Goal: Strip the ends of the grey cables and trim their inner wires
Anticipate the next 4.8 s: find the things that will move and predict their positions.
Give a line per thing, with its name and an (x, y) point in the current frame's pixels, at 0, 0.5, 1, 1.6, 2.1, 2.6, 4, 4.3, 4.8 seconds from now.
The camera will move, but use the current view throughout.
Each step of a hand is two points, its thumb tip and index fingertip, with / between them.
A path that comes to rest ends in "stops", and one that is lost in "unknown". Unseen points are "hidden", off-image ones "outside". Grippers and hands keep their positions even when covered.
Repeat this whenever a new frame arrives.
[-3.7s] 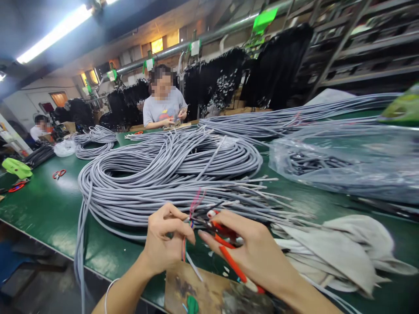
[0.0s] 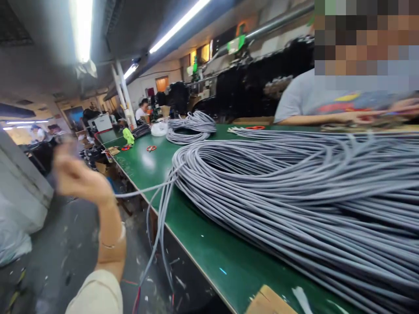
grey cable with braided end: (124, 195) (241, 248) outside outside outside (393, 272) (411, 302) (413, 291) outside

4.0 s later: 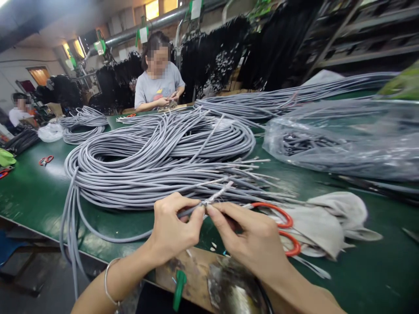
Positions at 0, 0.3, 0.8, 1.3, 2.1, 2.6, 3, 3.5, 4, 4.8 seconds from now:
grey cable with braided end: (196, 208) (195, 201) (205, 207) (197, 201) (198, 204) (207, 206) (187, 187) (200, 200) (200, 200) (194, 194)
left hand: (202, 206)/(207, 207) (198, 201)/(202, 201) (204, 208)/(209, 205) (199, 201)/(201, 201) (202, 203)/(205, 203) (204, 209)/(210, 206) (188, 192)/(193, 198) (201, 198)/(207, 206) (204, 201)/(207, 199) (197, 196)/(199, 197)
right hand: (213, 206)/(208, 216) (222, 206)/(216, 214) (219, 203)/(215, 216) (222, 201)/(219, 212) (218, 203)/(217, 219) (214, 202)/(213, 219) (200, 245)/(195, 252) (217, 202)/(209, 210) (218, 202)/(212, 212) (219, 224)/(212, 229)

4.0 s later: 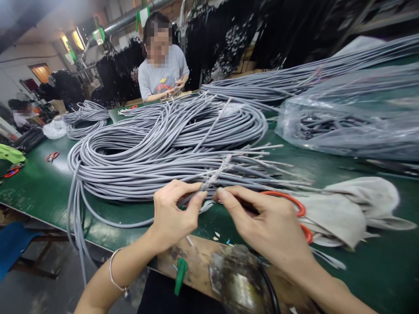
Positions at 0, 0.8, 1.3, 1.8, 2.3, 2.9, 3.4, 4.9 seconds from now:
grey cable with braided end: (200, 190) (195, 184) (200, 190) (206, 195) (202, 188) (207, 193) (187, 183) (197, 185)
left hand: (204, 191)/(207, 188) (197, 186)/(200, 187) (204, 190)/(204, 190) (206, 197)/(211, 192) (203, 187)/(204, 196) (210, 195)/(215, 197) (190, 186)/(200, 190) (206, 185)/(202, 197)
right hand: (219, 191)/(212, 202) (218, 213)/(211, 219) (223, 193)/(220, 201) (220, 199)/(217, 207) (217, 195)/(216, 208) (217, 192)/(216, 210) unknown

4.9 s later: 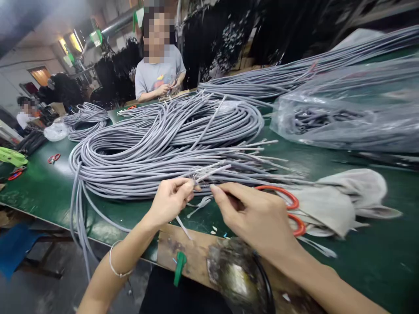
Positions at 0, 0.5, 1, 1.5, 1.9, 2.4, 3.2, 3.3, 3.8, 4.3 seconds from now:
grey cable with braided end: (193, 181) (187, 177) (197, 184) (194, 188) (190, 184) (181, 182) (189, 185) (190, 185) (181, 181) (181, 188)
left hand: (201, 181)/(198, 193) (188, 178)/(192, 188) (203, 183)/(199, 196) (198, 184)/(194, 198) (199, 179)/(195, 192) (194, 189)/(194, 189) (192, 198)/(205, 186) (190, 194)/(202, 183) (204, 189)/(196, 190) (205, 197)/(190, 202)
right hand: (214, 185)/(216, 200) (197, 217)/(199, 229) (213, 185)/(214, 190) (204, 201)/(203, 212) (204, 207)/(202, 213) (205, 200)/(203, 203) (218, 192)/(218, 204) (220, 197)/(216, 209) (213, 204)/(213, 216) (214, 205)/(211, 214)

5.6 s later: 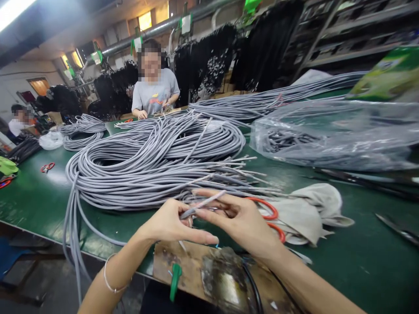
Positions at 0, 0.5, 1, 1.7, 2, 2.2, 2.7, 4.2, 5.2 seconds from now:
grey cable with braided end: (190, 211) (200, 207) (193, 211) (193, 210) (207, 222) (202, 210) (194, 206) (193, 206) (196, 208)
left hand: (219, 242)/(196, 231) (205, 207)/(206, 206) (194, 197)/(192, 206) (185, 192)/(179, 192) (214, 218)/(216, 230) (207, 212)/(208, 222) (192, 208)/(194, 211) (191, 206)/(187, 211) (197, 209)/(193, 216)
right hand: (195, 210)/(189, 194) (196, 208)/(193, 183) (193, 210)/(184, 190) (212, 206)/(194, 190) (228, 198)/(206, 192) (238, 189)/(221, 185) (232, 202)/(222, 208) (215, 201)/(214, 208) (210, 203)/(210, 211)

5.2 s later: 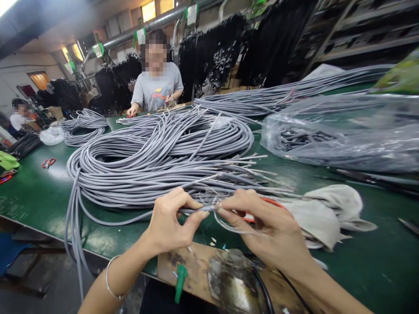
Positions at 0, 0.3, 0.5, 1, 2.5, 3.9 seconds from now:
grey cable with braided end: (204, 208) (211, 207) (212, 206) (206, 204) (205, 205) (224, 225)
left hand: (206, 210)/(201, 217) (204, 208)/(212, 207) (202, 207)/(214, 204) (201, 206)/(208, 205) (204, 208)/(210, 206) (211, 229)/(211, 246)
right hand: (221, 204)/(220, 212) (226, 199)/(227, 206) (225, 198)/(224, 206) (230, 198)/(228, 204) (231, 200)/(225, 205) unknown

